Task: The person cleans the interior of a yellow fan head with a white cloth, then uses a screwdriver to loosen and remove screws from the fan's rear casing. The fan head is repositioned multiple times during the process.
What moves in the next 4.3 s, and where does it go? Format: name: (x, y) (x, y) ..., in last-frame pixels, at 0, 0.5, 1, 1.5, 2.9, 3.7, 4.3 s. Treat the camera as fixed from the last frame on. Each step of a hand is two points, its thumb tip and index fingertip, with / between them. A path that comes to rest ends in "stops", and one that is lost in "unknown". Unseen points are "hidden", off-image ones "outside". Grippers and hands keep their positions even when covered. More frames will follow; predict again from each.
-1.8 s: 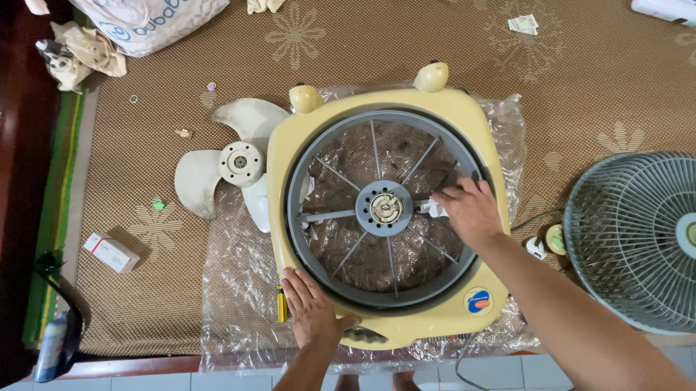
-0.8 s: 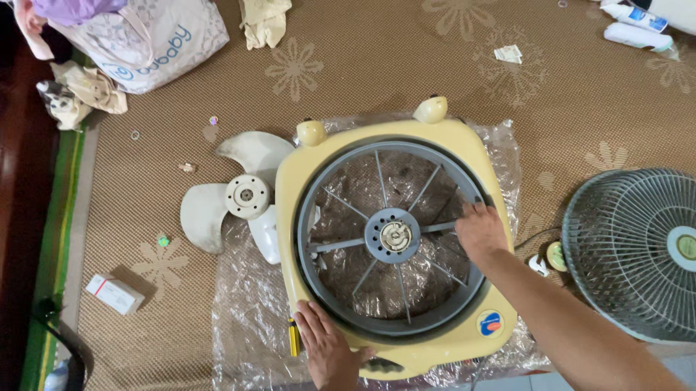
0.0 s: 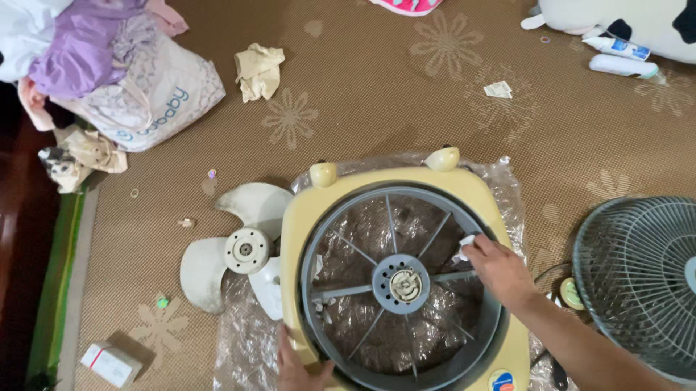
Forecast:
white cleaning cloth: (464, 249) (444, 218) (414, 209) (384, 199) (358, 209) (415, 213) (403, 201)
left hand: (334, 359)/(273, 323) (323, 344)/(278, 320) (316, 344)/(281, 324) (310, 344)/(277, 329) (324, 355)/(277, 324) (320, 359)/(274, 322) (317, 358)/(272, 323)
right hand: (476, 268)/(464, 250) (468, 235)/(461, 226) (417, 212)/(418, 204) (384, 199)/(388, 202) (366, 200)/(359, 201) (425, 209)/(421, 209) (425, 195)/(414, 190)

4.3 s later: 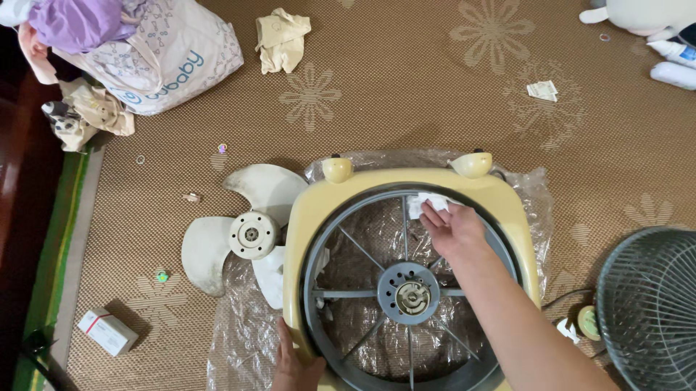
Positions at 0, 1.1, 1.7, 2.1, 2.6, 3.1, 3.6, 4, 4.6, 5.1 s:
yellow box fan head: (409, 290) (418, 289) (419, 293) (417, 296) (417, 298) (415, 304) stops
white cleaning cloth: (427, 204) (485, 211) (387, 189) (428, 190) (503, 236) (509, 288) (483, 356) (481, 352) (428, 386) (457, 383)
left hand: (318, 360)/(275, 318) (334, 374)/(308, 356) (328, 329)/(283, 293) (323, 330)/(282, 286) (324, 327)/(282, 286) (322, 333)/(292, 279) (323, 343)/(315, 291) (340, 371)/(322, 319) outside/(319, 336) outside/(318, 338)
right hand: (453, 201)/(440, 193) (493, 227)/(487, 209) (390, 204)/(395, 193) (444, 200)/(439, 189) (509, 253)/(507, 237) (509, 313)/(509, 303) (483, 364)/(483, 349) (483, 374)/(480, 356) outside outside/(459, 390)

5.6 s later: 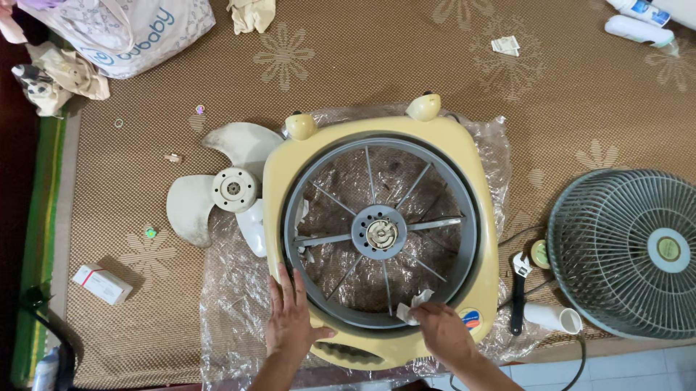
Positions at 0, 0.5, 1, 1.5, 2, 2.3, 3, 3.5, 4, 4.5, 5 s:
white cleaning cloth: (413, 307) (445, 286) (451, 296) (460, 307) (468, 275) (474, 283) (486, 212) (468, 282) (401, 319) (290, 317) (234, 325)
left hand: (334, 336)/(293, 268) (335, 329)/(294, 265) (322, 319)/(289, 272) (326, 340)/(297, 294) (322, 340)/(301, 297) (328, 328)/(302, 291) (331, 331)/(298, 292) (329, 328)/(299, 290) (390, 319)/(375, 306) (282, 310)/(279, 304) (232, 305)/(221, 301)
right hand: (426, 321)/(413, 313) (445, 303)/(442, 291) (458, 304)/(453, 299) (461, 312)/(451, 299) (466, 279)/(471, 268) (468, 285)/(475, 282) (482, 220)/(486, 216) (463, 284)/(471, 284) (398, 326)/(403, 319) (448, 320)/(449, 303) (454, 332)/(479, 325)

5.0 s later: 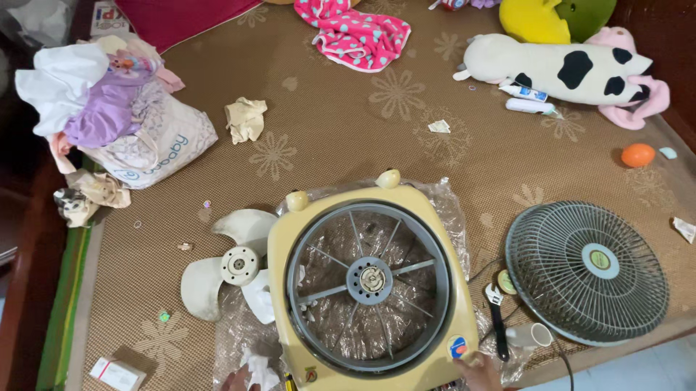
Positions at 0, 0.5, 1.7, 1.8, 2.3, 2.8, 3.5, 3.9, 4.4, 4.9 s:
yellow box fan head: (370, 285) (374, 279) (370, 268) (372, 263) (406, 260) (413, 252) (400, 229) (401, 222) (388, 211) (386, 219)
white cleaning cloth: (259, 369) (260, 353) stops
left hand: (254, 355)/(243, 355) (302, 341)/(286, 328) (301, 320)/(283, 332) (300, 316)/(289, 330) (321, 322)/(339, 322) (339, 319)/(362, 316) (335, 289)/(367, 305) (332, 279)/(331, 300) (388, 264)/(346, 227) (393, 237)/(359, 202)
right hand: (449, 353)/(470, 345) (454, 333)/(465, 333) (475, 307)/(478, 305) (487, 300)/(491, 298) (551, 206)/(555, 190) (491, 139)/(488, 141) (467, 123)/(478, 91) (460, 119)/(475, 91) (497, 174)/(511, 156) (541, 339)/(547, 331)

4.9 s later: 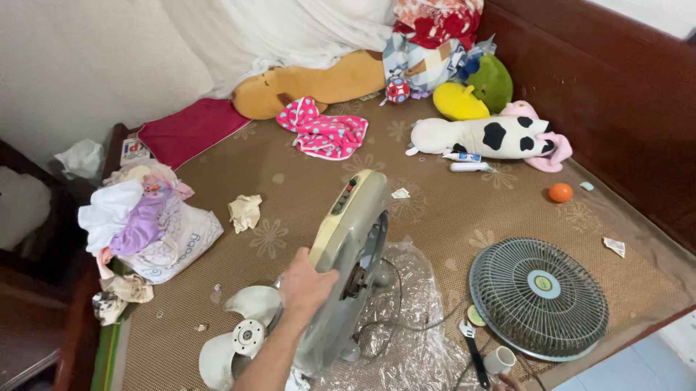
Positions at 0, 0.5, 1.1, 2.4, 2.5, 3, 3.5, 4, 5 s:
yellow box fan head: (343, 266) (357, 263) (363, 266) (359, 260) (360, 261) (363, 259) (359, 258) (359, 258) (362, 265)
left hand: (333, 272)/(311, 254) (325, 268)/(314, 236) (333, 263)/(332, 231) (309, 234)/(314, 202) (309, 233)/(313, 201) (311, 229)/(320, 200) (309, 225)/(316, 196) (311, 227)/(317, 197) (315, 235)/(315, 204)
right hand: (483, 342)/(491, 337) (464, 353)/(467, 343) (464, 366)/(465, 355) (470, 384)/(466, 376) (470, 386)/(466, 377) (468, 386)/(463, 377) outside/(467, 386) outside (442, 355)/(437, 344)

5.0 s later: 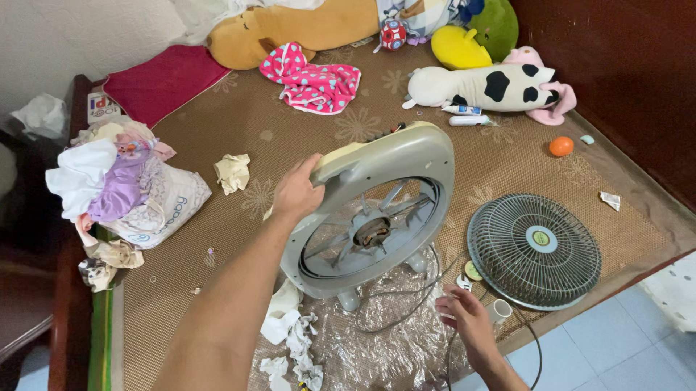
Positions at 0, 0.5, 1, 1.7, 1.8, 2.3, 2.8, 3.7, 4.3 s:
yellow box fan head: (370, 215) (360, 214) (365, 204) (373, 202) (366, 199) (363, 222) (364, 200) (372, 206) (373, 211)
left hand: (319, 186)/(316, 153) (307, 179)/(317, 144) (319, 155)/(315, 130) (313, 146)/(324, 119) (324, 143)/(321, 122) (324, 183)/(304, 162) (339, 198)/(320, 171) (348, 215)/(327, 188) (346, 217)/(327, 189)
right hand: (451, 299)/(445, 289) (464, 301)/(459, 291) (472, 315)/(469, 307) (437, 312)/(433, 295) (442, 325)/(440, 311) (458, 353)/(457, 345) (332, 366)/(335, 365) (315, 354)/(316, 346) (322, 354)/(322, 342)

